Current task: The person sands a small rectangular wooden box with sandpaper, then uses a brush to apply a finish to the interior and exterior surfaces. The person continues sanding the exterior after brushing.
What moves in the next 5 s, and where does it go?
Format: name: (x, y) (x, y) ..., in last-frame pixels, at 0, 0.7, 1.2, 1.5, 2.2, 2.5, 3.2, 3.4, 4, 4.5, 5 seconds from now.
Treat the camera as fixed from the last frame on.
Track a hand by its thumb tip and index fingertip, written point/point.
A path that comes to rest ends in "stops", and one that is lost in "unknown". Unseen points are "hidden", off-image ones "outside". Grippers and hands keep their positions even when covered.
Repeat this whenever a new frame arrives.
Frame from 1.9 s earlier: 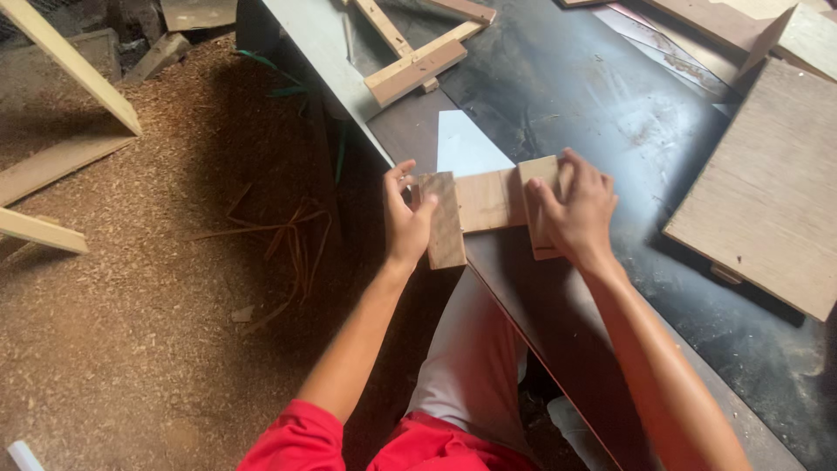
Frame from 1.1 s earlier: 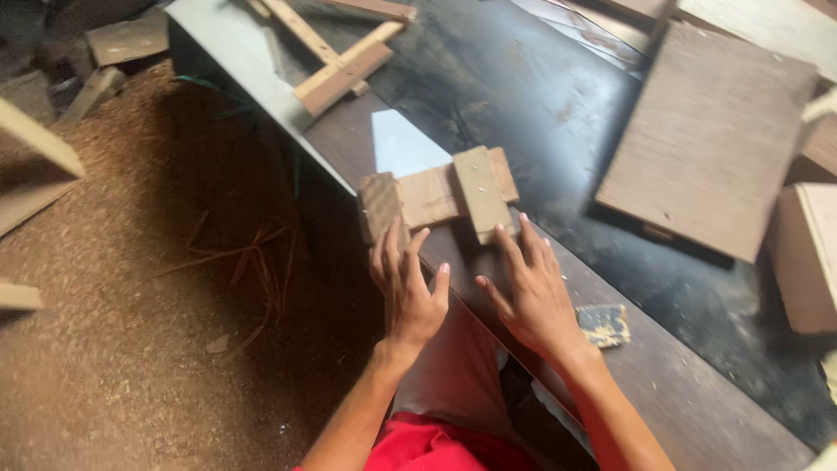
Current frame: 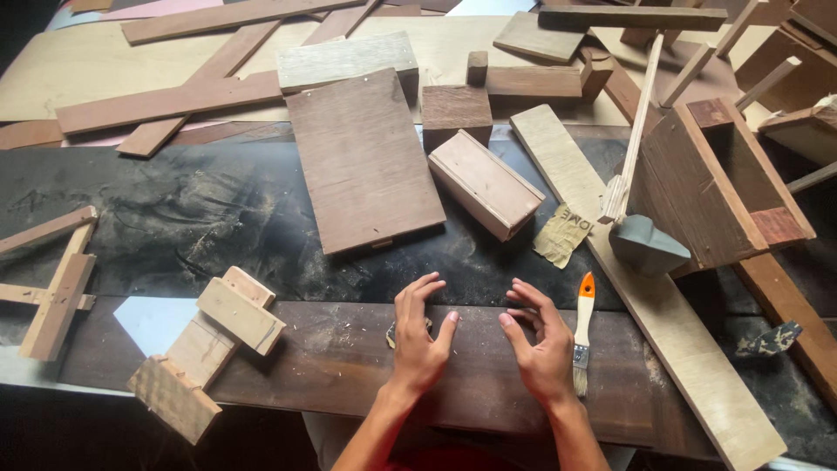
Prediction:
small rectangular wooden box: (485, 183) (485, 183) (485, 183) (485, 183) (500, 204) (502, 290) (493, 312) (491, 307) (478, 305) stops
folded piece of sandpaper: (400, 332) (400, 332) (400, 332) (400, 332) (400, 332) (400, 332) (400, 332) (400, 332) (400, 332) (365, 287) (481, 335)
left hand: (454, 317)/(440, 285) (453, 330)/(443, 299) (457, 327)/(447, 295) (463, 302)/(451, 268) (460, 258)/(442, 222) (458, 297)/(447, 251) (459, 360)/(450, 281) (442, 345)/(422, 265) (403, 334)/(400, 281) (360, 293)/(356, 276) (468, 336)/(474, 324)
right hand: (503, 321)/(515, 287) (505, 295)/(513, 273) (502, 302)/(506, 285) (507, 293)/(517, 267) (509, 266)/(507, 258) (552, 331)/(538, 321) (542, 351)/(549, 306) (538, 350)/(549, 302) (580, 339)/(612, 320) (499, 340)/(515, 308) (492, 345)/(492, 326)

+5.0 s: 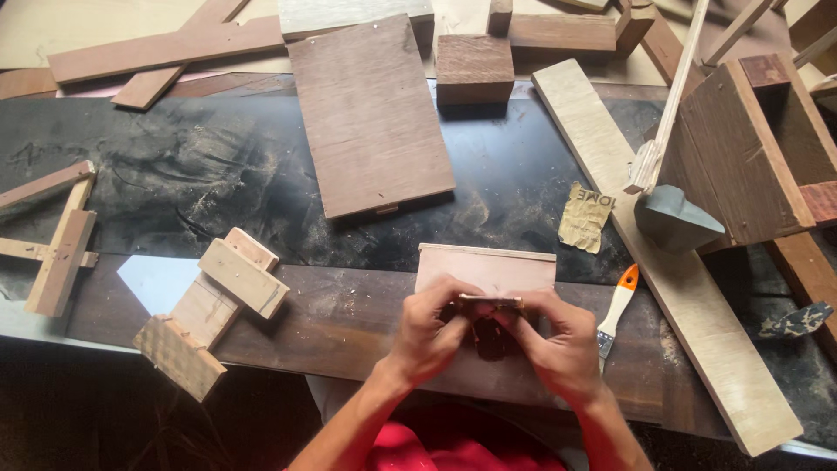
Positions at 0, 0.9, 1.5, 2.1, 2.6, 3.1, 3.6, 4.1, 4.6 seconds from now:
small rectangular wooden box: (485, 275) (485, 275) (485, 275) (498, 286) (484, 291) (492, 281) stops
folded piece of sandpaper: (489, 306) (505, 318) (514, 311) (578, 271) (539, 256) (494, 270) (543, 247) (487, 292) (486, 279)
left hand: (475, 307)/(482, 294) (487, 323)/(485, 289) (478, 314)/(484, 301) (448, 274)/(445, 272) (471, 368)/(462, 268) (468, 330)/(449, 252) stops
right hand: (501, 315)/(502, 296) (518, 335)/(503, 318) (514, 325)/(505, 302) (574, 279)/(579, 252) (546, 276)/(546, 242) (506, 308)/(495, 277) (554, 288)/(529, 249) (538, 303)/(522, 262) (500, 308)/(479, 297)

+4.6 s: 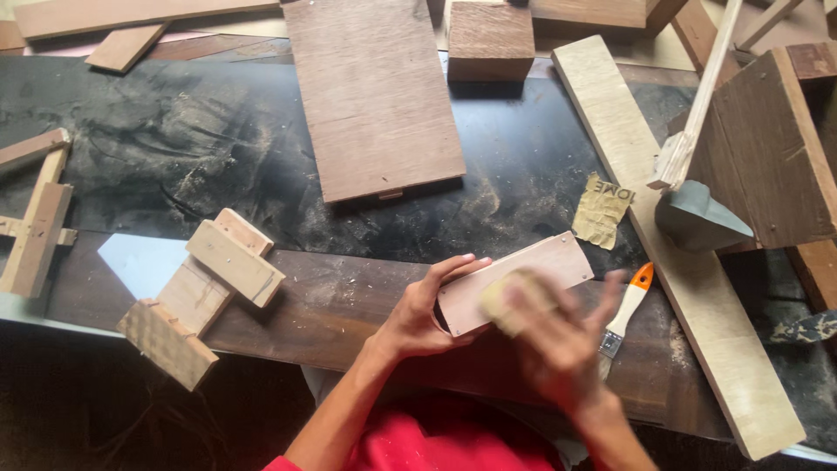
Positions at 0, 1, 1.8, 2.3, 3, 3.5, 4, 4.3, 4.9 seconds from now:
small rectangular wooden box: (513, 284) (513, 285) (515, 285) (519, 283) (516, 288) (501, 272) (518, 276) stops
folded piece of sandpaper: (515, 298) (542, 256) (575, 250) (553, 278) (564, 276) (547, 272) (491, 300) (511, 277) (542, 238)
left hand: (484, 331)/(469, 254) (488, 328)/(472, 253) (487, 331)/(473, 252) (488, 330)/(477, 252) (487, 332)/(479, 259) (473, 300)/(452, 243) (489, 345)/(476, 248) (489, 346)/(473, 251) (488, 348)/(471, 254)
right hand: (516, 313)/(495, 302) (532, 280)/(521, 261) (555, 268)/(551, 247) (542, 298)/(531, 275) (566, 291)/(557, 273) (545, 298)/(549, 271) (503, 312)/(482, 290) (520, 301)/(495, 276) (541, 275)/(518, 250)

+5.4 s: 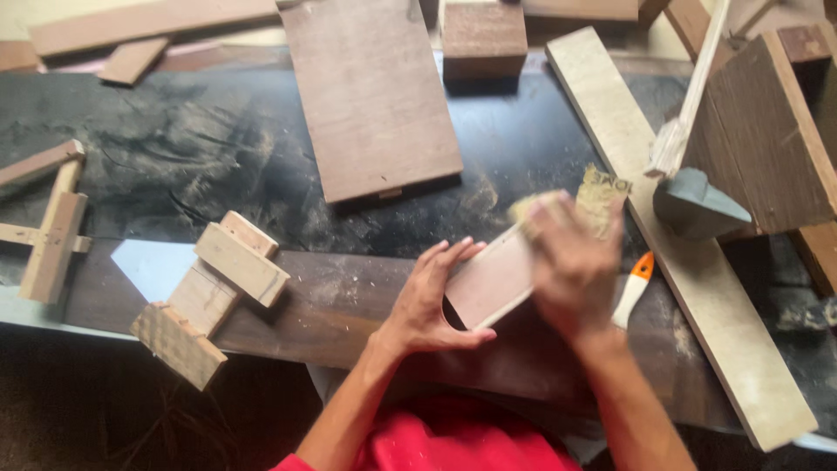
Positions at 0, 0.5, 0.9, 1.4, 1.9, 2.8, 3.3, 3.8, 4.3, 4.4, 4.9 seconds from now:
small rectangular wooden box: (513, 268) (518, 265) (517, 266) (516, 266) (518, 252) stops
folded piece of sandpaper: (538, 213) (479, 259) (477, 280) (506, 310) (579, 255) (503, 273) (486, 295) (525, 268) (534, 262) (485, 298) (513, 279)
left hand: (488, 337)/(467, 243) (486, 335)/(464, 235) (487, 334)/(459, 229) (488, 335)/(461, 233) (484, 310)/(466, 239) (483, 311)/(456, 234) stops
right hand: (533, 239)/(525, 214) (491, 281)/(476, 262) (508, 296)/(481, 275) (543, 322)/(509, 309) (579, 279)/(568, 251) (525, 302)/(483, 285) (514, 307)/(489, 286) (535, 286)/(505, 273) (537, 283)/(507, 268) (503, 306)/(483, 292) (523, 293)/(505, 288)

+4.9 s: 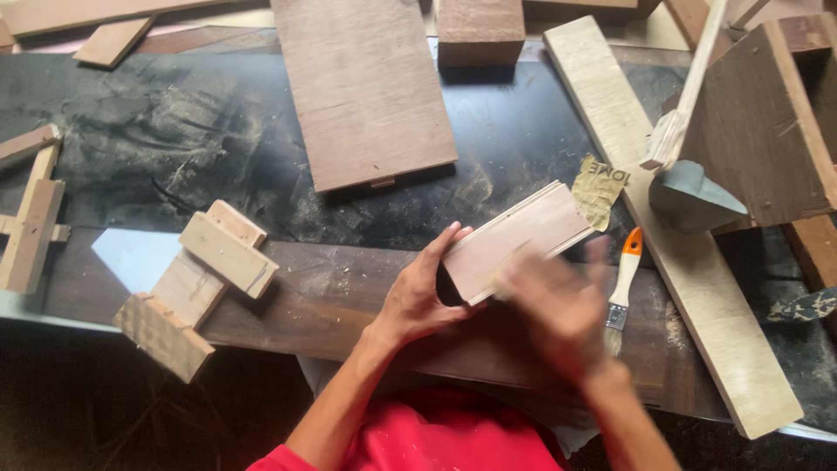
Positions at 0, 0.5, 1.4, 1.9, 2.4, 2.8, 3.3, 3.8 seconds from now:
folded piece of sandpaper: (514, 272) (563, 243) (509, 228) (543, 188) (468, 239) (454, 255) (447, 261) (516, 218)
left hand: (480, 307)/(453, 224) (480, 304)/(453, 221) (481, 301)/(453, 216) (478, 306)/(449, 222) (481, 303)/(444, 213) (481, 305)/(416, 212) (480, 304)/(412, 211) (480, 298)/(425, 213)
right hand: (524, 287)/(505, 281) (559, 265)/(543, 244) (519, 236)/(507, 223) (528, 209)/(536, 190) (491, 250)/(471, 228) (471, 277)/(459, 250) (466, 268)/(447, 248) (524, 239)/(507, 211)

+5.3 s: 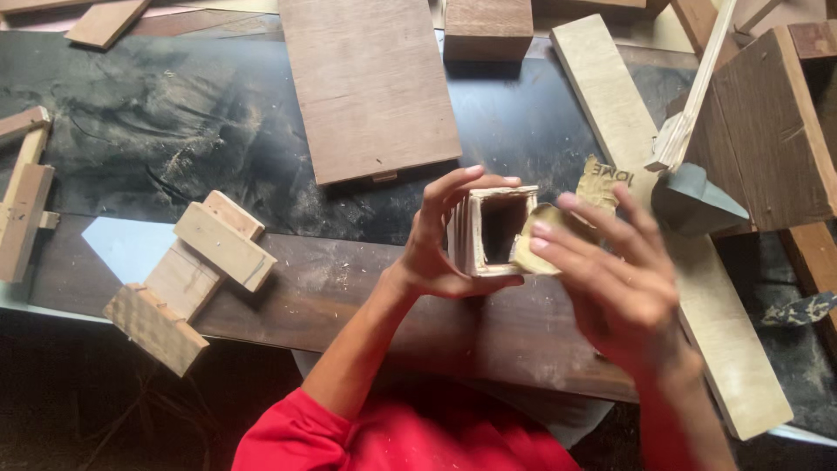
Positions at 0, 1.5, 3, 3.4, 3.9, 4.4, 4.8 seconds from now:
small rectangular wooden box: (493, 232) (497, 219) (510, 207) (511, 210) (519, 202) (509, 220) (496, 250)
folded piece of sandpaper: (544, 242) (520, 247) (519, 245) (490, 251) (521, 240) (510, 220) (478, 231)
left hand: (514, 286)/(475, 174) (529, 261)/(481, 162) (527, 252)/(484, 159) (539, 250)/(496, 145) (536, 260)/(499, 147) (532, 267)/(511, 159) (512, 296)/(496, 180)
right hand: (552, 261)/(531, 245) (527, 260)/(518, 248) (557, 268)/(531, 244) (524, 251)/(503, 226) (529, 244)/(511, 240) (536, 231)/(517, 215) (509, 247)/(488, 230)

